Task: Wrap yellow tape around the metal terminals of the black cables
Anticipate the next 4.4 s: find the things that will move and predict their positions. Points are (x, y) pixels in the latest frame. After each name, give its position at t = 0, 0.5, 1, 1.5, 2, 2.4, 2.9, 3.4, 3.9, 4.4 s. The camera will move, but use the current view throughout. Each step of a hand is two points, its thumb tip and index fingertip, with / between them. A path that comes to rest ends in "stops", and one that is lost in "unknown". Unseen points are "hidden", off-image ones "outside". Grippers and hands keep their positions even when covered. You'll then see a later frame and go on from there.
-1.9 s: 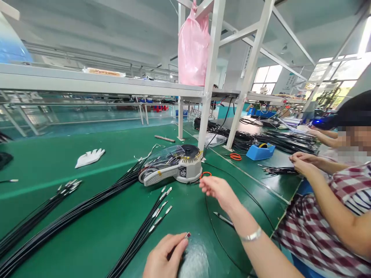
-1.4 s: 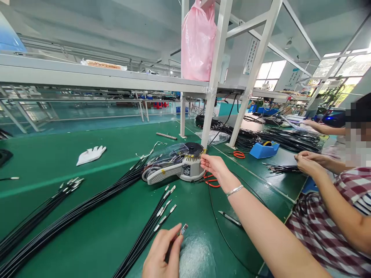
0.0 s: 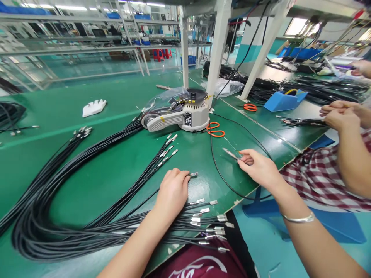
black craft knife: (237, 158) (213, 186) (208, 185) (208, 185) (207, 185) (206, 186) (206, 186) (209, 184) (208, 185) (210, 183)
left hand: (186, 176)/(190, 176) (187, 177)/(190, 178) (187, 179)/(190, 182) (187, 179)/(190, 184) (188, 179)/(190, 184) (188, 179)/(190, 184) (188, 179)/(190, 184) (187, 179)/(190, 184) (188, 179)/(190, 184) (188, 179)/(193, 174)
right hand: (240, 161)/(240, 154) (218, 191)/(215, 181) (214, 189)/(211, 180) (213, 188)/(209, 179) (212, 189)/(209, 180) (212, 189)/(208, 181) (211, 188)/(207, 182) (213, 188)/(211, 180) (213, 189)/(209, 180) (213, 185)/(213, 177)

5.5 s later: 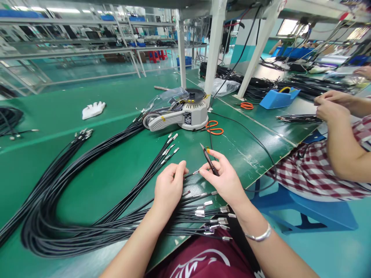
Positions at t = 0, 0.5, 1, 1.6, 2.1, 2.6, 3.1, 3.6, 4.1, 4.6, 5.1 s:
black craft knife: (209, 161) (207, 157) (215, 154) (219, 159) stops
black cable with metal terminal: (193, 173) (194, 169) (187, 163) (190, 169) stops
piece of yellow tape: (209, 151) hidden hidden (199, 169) (194, 174) (194, 175) (194, 175) (194, 172) (192, 169) (192, 171) (189, 171)
left hand: (186, 167)/(189, 171) (192, 172)/(193, 172) (185, 167)/(188, 162) (187, 175)/(189, 172) (185, 178)/(193, 176) (184, 178)/(194, 174) (184, 178)/(194, 172) (186, 177)/(193, 170) (188, 174)/(192, 174) (190, 173)/(191, 179) (189, 172)/(190, 181)
right hand: (201, 170)/(207, 153) (197, 165)/(202, 151) (218, 157)/(215, 144) (202, 172)/(197, 171) (197, 175)/(191, 176) (196, 175)/(190, 176) (196, 173)/(190, 175) (194, 172)/(191, 174) (194, 172)/(195, 177) (193, 171)/(194, 177) (191, 171)/(192, 176)

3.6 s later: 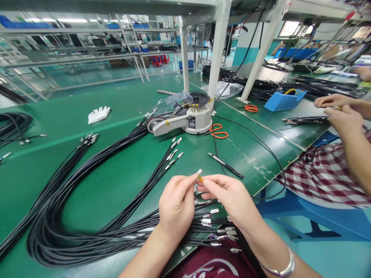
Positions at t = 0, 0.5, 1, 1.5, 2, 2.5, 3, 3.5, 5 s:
black cable with metal terminal: (198, 174) (198, 174) (198, 175) (197, 175) (194, 192) (207, 189) (210, 192) (210, 190) (212, 193)
piece of yellow tape: (201, 179) (198, 176) (198, 177) (196, 177) (194, 192) (209, 187) (213, 190) (213, 189) (213, 192)
left hand: (192, 184)/(200, 177) (194, 181)/(198, 181) (196, 180)/(197, 185) (195, 179)/(197, 189) (194, 193)/(191, 206) (193, 187)/(196, 186) (207, 196)/(208, 203) (209, 192)/(210, 198) (210, 195)/(210, 203)
right hand: (201, 179)/(197, 181) (201, 179)/(201, 184) (200, 178)/(200, 184) (198, 178)/(199, 182) (198, 192)/(196, 194) (209, 182)/(209, 182) (215, 187)/(216, 189) stops

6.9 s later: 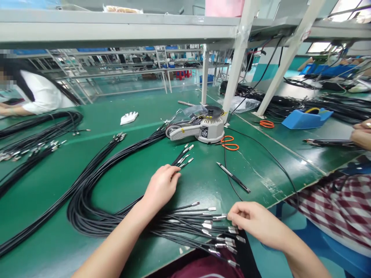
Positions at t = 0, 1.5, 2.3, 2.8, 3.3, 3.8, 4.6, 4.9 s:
black craft knife: (234, 177) (234, 177) (234, 177) (234, 177) (234, 175) (231, 186) (218, 194) (220, 193)
black cable with metal terminal: (183, 164) (200, 173) (199, 172) (197, 171) (206, 181) stops
left hand: (181, 175)/(184, 175) (196, 177)/(199, 181) (197, 175)/(198, 176) (197, 176)/(197, 176) (201, 183)/(203, 185) (200, 184)/(202, 187) stops
right hand: (230, 212)/(234, 223) (206, 171)/(204, 173) (202, 170)/(202, 174) (196, 176)/(199, 173) (242, 180)/(242, 179) (236, 195)/(229, 184) (227, 202)/(221, 195) (227, 201)/(221, 193)

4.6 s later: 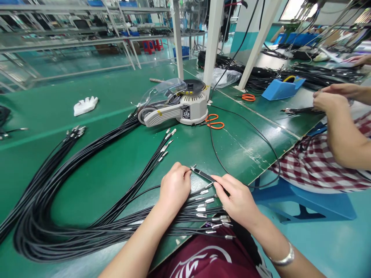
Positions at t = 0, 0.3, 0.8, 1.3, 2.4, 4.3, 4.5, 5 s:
black craft knife: (208, 178) (209, 176) (209, 179) (209, 179) (215, 170) (230, 154) stops
black cable with metal terminal: (192, 168) (192, 168) (193, 168) (193, 168) (192, 167) hidden (185, 162) (185, 162)
piece of yellow tape: hidden hidden hidden hidden hidden (199, 90) (202, 89) (189, 167)
right hand: (218, 184)/(210, 177) (217, 182)/(210, 176) (217, 184)/(210, 178) (217, 184)/(210, 178) (224, 179)/(217, 171) (200, 89)/(199, 92) (202, 88)/(201, 91) (192, 172)/(188, 171)

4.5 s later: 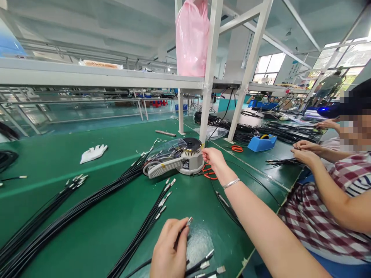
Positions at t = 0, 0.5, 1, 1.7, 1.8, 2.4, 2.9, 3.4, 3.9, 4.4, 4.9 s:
black cable with metal terminal: (189, 222) (190, 221) (191, 223) (191, 222) (191, 222) (191, 221) (192, 223) (191, 224) (190, 234) (193, 236) (198, 239)
piece of yellow tape: (202, 148) (194, 229) (194, 231) (194, 231) (194, 231) (193, 230) (191, 225) (190, 226) (190, 235) (192, 238) (202, 236)
left hand: (187, 228)/(191, 223) (186, 231)/(189, 234) (185, 236)/(194, 234) (185, 236)/(193, 231) (185, 236)/(193, 230) (187, 235)/(192, 225) (187, 231)/(191, 234) (190, 229)/(189, 240) (191, 239)/(186, 261) (194, 243)/(190, 258) (184, 249)/(184, 237)
right hand: (203, 147)/(202, 149) (198, 236)/(192, 234) (196, 234)/(190, 234) (195, 233)/(190, 234) (195, 234)/(190, 234) (195, 232)/(191, 234) (196, 232)/(196, 239) (193, 230)/(193, 238) (192, 237)/(193, 239) (199, 232)/(193, 234) (205, 230)/(205, 234)

